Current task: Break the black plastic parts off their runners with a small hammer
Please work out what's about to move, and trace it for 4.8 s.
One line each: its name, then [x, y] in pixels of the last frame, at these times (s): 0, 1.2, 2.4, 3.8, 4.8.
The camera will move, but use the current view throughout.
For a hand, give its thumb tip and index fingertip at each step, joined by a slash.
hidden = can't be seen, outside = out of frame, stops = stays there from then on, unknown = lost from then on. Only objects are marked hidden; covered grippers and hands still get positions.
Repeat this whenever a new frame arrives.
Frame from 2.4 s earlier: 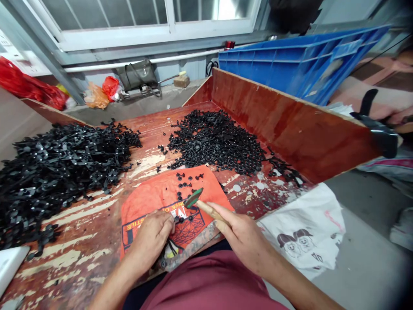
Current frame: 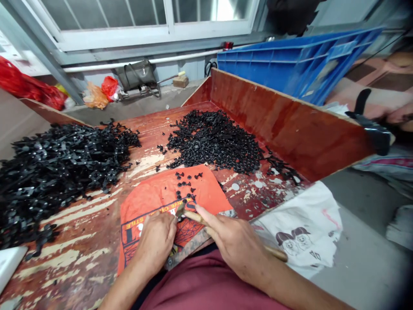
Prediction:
small green-headed hammer with wooden handle: [195, 217] [209, 207] [212, 208] [203, 216] [194, 198]
black plastic runner with parts: [179, 220] [176, 211] [183, 206] [183, 209] [182, 214]
left hand: [175, 218]/[175, 230] [188, 216]/[179, 216] [193, 214]/[186, 213] [191, 214]/[185, 212] [191, 215]/[187, 215]
right hand: [209, 229]/[195, 208] [216, 220]/[205, 212] [223, 219]/[211, 211] [221, 226]/[208, 207] [198, 217]/[196, 218]

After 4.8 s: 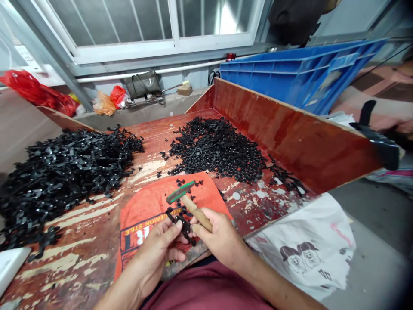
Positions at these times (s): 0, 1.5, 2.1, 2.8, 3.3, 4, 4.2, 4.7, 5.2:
small green-headed hammer with wooden handle: [192, 208] [204, 206] [202, 207] [201, 206] [195, 200] [191, 189] [191, 190] [203, 191] [171, 210]
black plastic runner with parts: [180, 224] [173, 201] [174, 198] [174, 199] [174, 198] [174, 198] [175, 198] [161, 206] [142, 217]
left hand: [188, 225]/[186, 225] [173, 198]/[169, 208] [175, 196]/[167, 206] [175, 198]/[166, 206] [176, 199]/[168, 207] [174, 197]/[167, 207] [172, 197]/[167, 207] unknown
right hand: [196, 227]/[194, 228] [212, 221]/[212, 225] [212, 222]/[209, 225] [211, 219]/[202, 213] [206, 211]/[196, 193] [205, 204]/[194, 185] [203, 206]/[192, 187] [212, 204]/[201, 185] [182, 213]/[184, 214]

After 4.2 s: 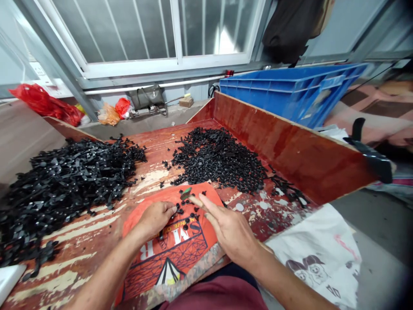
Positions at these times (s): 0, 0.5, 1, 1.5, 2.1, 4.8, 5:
small green-headed hammer with wooden handle: [196, 201] [208, 202] [176, 221] [170, 201] [201, 210] hidden [216, 204]
black plastic runner with parts: [179, 208] [165, 217] [148, 229] [134, 228] [161, 211] hidden hidden
black plastic runner with parts: hidden hidden hidden hidden hidden [185, 154] [182, 176]
right hand: [208, 218]/[197, 198] [217, 215]/[207, 196] [187, 224]/[188, 226] [176, 210]/[175, 205] [211, 222]/[203, 217] unknown

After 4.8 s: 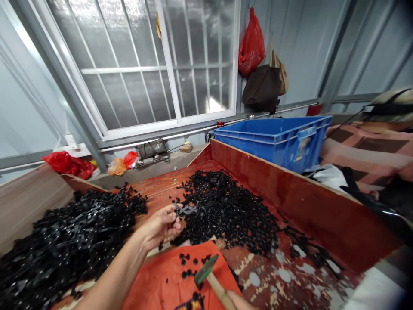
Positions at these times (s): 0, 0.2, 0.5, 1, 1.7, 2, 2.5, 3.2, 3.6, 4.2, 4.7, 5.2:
small green-headed hammer with wooden handle: hidden [223, 280] [217, 274] [198, 272] [213, 283] [224, 285] [220, 289] [200, 265] [210, 255] [215, 261] [212, 263] [204, 263]
black plastic runner with parts: [185, 210] [180, 242] outside outside [179, 309] outside [181, 274] [182, 274] [173, 272] [178, 252] stops
left hand: [179, 217]/[181, 207] [173, 255]/[176, 235] [172, 300]/[178, 297] outside/[200, 305] [169, 304]/[171, 294] [159, 282]/[158, 305] [178, 270]/[173, 290] [177, 269]/[177, 290] [176, 267]/[178, 260] [178, 252]/[174, 252] [181, 252]/[177, 253] [181, 251]/[177, 255]

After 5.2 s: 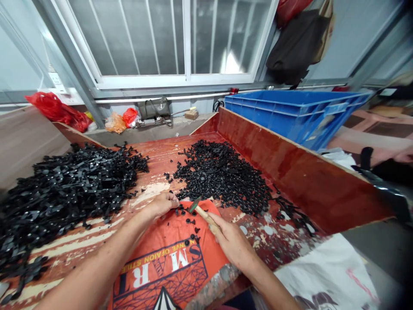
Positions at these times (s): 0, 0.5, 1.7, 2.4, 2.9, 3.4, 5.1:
small green-headed hammer with wooden handle: [204, 214] [203, 210] [195, 198] [207, 201] [210, 213] [205, 210] [209, 213]
right hand: [212, 223]/[204, 210] [211, 219]/[201, 204] [205, 212]/[198, 195] [213, 210]/[208, 195] [218, 224]/[210, 205] [214, 220]/[204, 204] [218, 221]/[208, 206]

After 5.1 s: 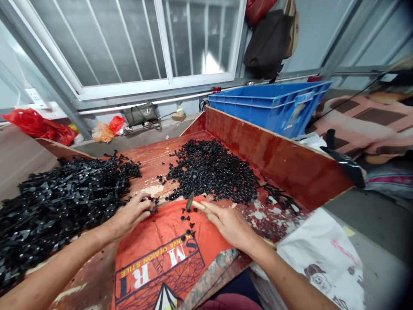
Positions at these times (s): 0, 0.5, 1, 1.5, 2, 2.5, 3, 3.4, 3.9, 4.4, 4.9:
small green-headed hammer with wooden handle: [201, 208] [206, 218] [206, 220] [205, 217] [196, 205] [200, 207] [198, 212] [197, 212] [193, 222] [184, 236] [205, 223]
black plastic runner with parts: hidden [169, 215] [180, 217] [181, 216] [180, 216] [173, 215] [168, 219] [167, 218] [157, 222] [147, 232] [165, 233]
right hand: [210, 214]/[199, 201] [217, 227]/[206, 212] [217, 228]/[206, 215] [215, 223]/[205, 211] [205, 219]/[197, 203] [211, 217]/[200, 203] [208, 220]/[198, 207] [205, 218]/[196, 206] [204, 230]/[193, 214] [196, 244]/[184, 227] [216, 233]/[203, 215]

